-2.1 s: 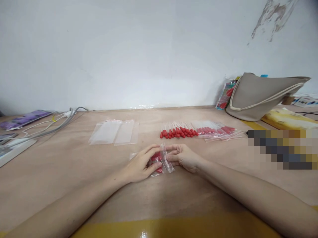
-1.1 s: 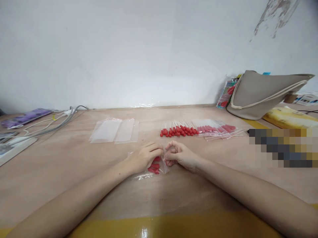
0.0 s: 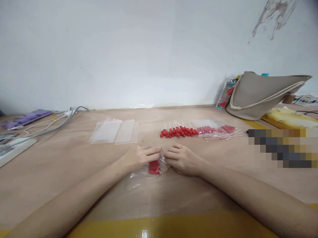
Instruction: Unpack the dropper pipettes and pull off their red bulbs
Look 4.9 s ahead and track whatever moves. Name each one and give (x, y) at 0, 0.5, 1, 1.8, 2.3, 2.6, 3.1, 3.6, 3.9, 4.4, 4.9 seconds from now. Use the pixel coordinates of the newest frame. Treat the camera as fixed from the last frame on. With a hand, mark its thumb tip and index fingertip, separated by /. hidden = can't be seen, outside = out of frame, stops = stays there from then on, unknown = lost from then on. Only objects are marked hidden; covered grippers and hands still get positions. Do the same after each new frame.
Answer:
clear zip bag: (148, 168) (151, 165) (156, 158) (157, 157) (159, 156) (159, 156) (158, 158) (154, 158) stops
bunch of red-bulb pipettes: hidden hidden hidden hidden (168, 150) (170, 152) (181, 138) (166, 139) (157, 136) (157, 131) (157, 131)
left hand: (156, 156)/(159, 158) (153, 172)/(158, 150) (158, 164)/(162, 148) (160, 162)/(160, 148) (159, 161)/(160, 149) (158, 160)/(159, 150) (156, 165)/(157, 151) (164, 136)/(169, 140) (159, 132)/(160, 134) (165, 128)/(160, 129) (161, 128)/(155, 132)
right hand: (168, 161)/(167, 165) (167, 158)/(162, 159) (165, 161)/(163, 156) (166, 166)/(164, 158) (170, 155)/(167, 151) (169, 161)/(165, 153) (186, 137)/(184, 134) (172, 145)/(167, 138) (169, 155)/(163, 146) (171, 155)/(167, 154) (173, 153)/(169, 152)

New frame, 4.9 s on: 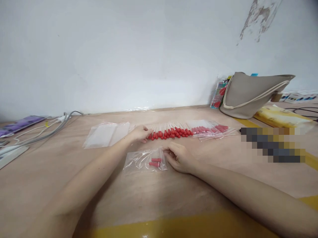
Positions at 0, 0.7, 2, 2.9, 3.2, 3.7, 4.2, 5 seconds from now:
clear zip bag: (146, 161) (148, 166) (148, 158) hidden hidden (144, 157) (141, 165) (112, 136)
bunch of red-bulb pipettes: (151, 163) (153, 166) (184, 133) (168, 124) (165, 130) (164, 131) (164, 132) hidden
left hand: (156, 131)/(150, 134) (153, 175)/(158, 154) (151, 182)/(159, 164) unknown
right hand: (167, 155)/(163, 154) (158, 176)/(159, 167) (189, 132)/(191, 129) (168, 124)/(165, 125) (164, 130)/(161, 128) (160, 133)/(162, 127) (167, 179)/(157, 163) (201, 127)/(211, 127)

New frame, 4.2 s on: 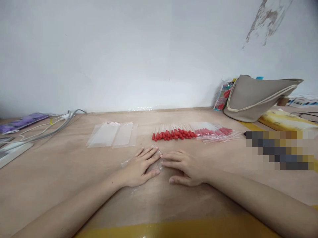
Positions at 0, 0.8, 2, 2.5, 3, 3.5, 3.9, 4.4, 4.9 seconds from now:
clear zip bag: (146, 165) (116, 135) (110, 139) stops
clear zip bag: hidden (206, 131) (153, 171) (154, 166) (152, 172) stops
left hand: (158, 172)/(162, 154) (111, 129)/(108, 129) (155, 165)/(161, 148) (146, 159)/(152, 151) (163, 157)/(170, 158) (163, 156)/(165, 161) (164, 156)/(167, 158) (165, 156)/(169, 159) unknown
right hand: (171, 181)/(161, 164) (205, 129)/(215, 129) (157, 157)/(161, 151) (165, 163)/(169, 151) (163, 162)/(171, 150) (167, 161)/(169, 150) (167, 161)/(168, 152) (168, 161)/(170, 150) (169, 159)/(166, 160)

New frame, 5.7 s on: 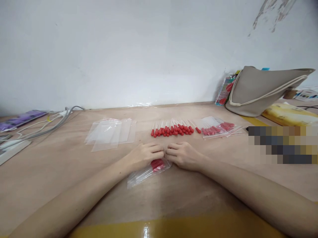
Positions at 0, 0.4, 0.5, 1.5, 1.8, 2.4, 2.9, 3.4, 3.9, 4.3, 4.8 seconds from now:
clear zip bag: (148, 171) (147, 167) (150, 167) (156, 157) (157, 157) (157, 156) (158, 156) (158, 156) (156, 158) (158, 157) (158, 155)
red-bulb dropper pipette: hidden hidden hidden (161, 151) (163, 148) (178, 114) (170, 126) (170, 127) hidden hidden hidden
pair of red-bulb pipettes: hidden hidden hidden hidden hidden hidden hidden hidden (165, 157) (166, 151) (198, 109)
left hand: (161, 155)/(160, 158) (155, 150)/(159, 151) (155, 154)/(159, 153) (156, 166)/(159, 149) stops
right hand: (167, 157)/(168, 159) (170, 161)/(168, 162) (168, 153)/(167, 159) (161, 156)/(161, 152) (166, 149)/(166, 148) (184, 115)/(185, 113) (172, 128)/(169, 125) (169, 157)/(166, 154) (169, 165)/(168, 159) (168, 154)/(168, 148) (201, 110)/(202, 106)

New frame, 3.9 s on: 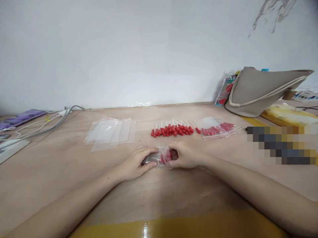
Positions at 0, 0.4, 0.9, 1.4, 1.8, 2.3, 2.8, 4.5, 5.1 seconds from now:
clear zip bag: (156, 158) (158, 157) (158, 155) (158, 156) (158, 156) (158, 157) (159, 155) hidden (104, 137)
clear zip bag: (212, 128) (212, 128) (212, 128) (212, 128) (212, 128) (212, 128) hidden (210, 114) (155, 165)
pair of red-bulb pipettes: (165, 157) (167, 151) (198, 109) (186, 125) (186, 127) (185, 127) hidden hidden hidden
red-bulb dropper pipettes: hidden (161, 156) (161, 156) (161, 156) (161, 156) (161, 155) (179, 132) hidden hidden
right hand: (169, 165)/(168, 159) (168, 154)/(168, 148) (201, 110)/(202, 106) (188, 126)/(186, 124) (183, 131)/(184, 127) (171, 152)/(172, 151) (185, 131)/(187, 128) (211, 106)/(216, 107) (165, 151)/(164, 145)

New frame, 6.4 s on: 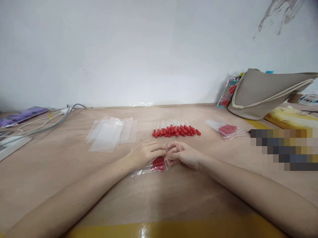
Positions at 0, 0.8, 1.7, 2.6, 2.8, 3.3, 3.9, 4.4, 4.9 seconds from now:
clear zip bag: (151, 165) (149, 164) (149, 159) (157, 155) (157, 155) (158, 156) (160, 154) (153, 157) (153, 157)
bunch of red-bulb pipettes: hidden hidden hidden (159, 152) (160, 152) (164, 151) (185, 127) (156, 141) (149, 130)
left hand: (164, 155)/(168, 155) (158, 150)/(161, 153) (152, 145)/(160, 145) (156, 165)/(160, 145) (156, 165)/(160, 146) (155, 165)/(160, 146) (155, 163)/(159, 145) (160, 134)/(160, 136) (156, 129)/(151, 128)
right hand: (165, 160)/(169, 149) (165, 155)/(159, 156) (173, 158)/(170, 160) (163, 156)/(163, 147) (164, 155)/(163, 151) (170, 152)/(169, 149) (189, 123)/(190, 122) (166, 153)/(160, 148) (175, 154)/(177, 154)

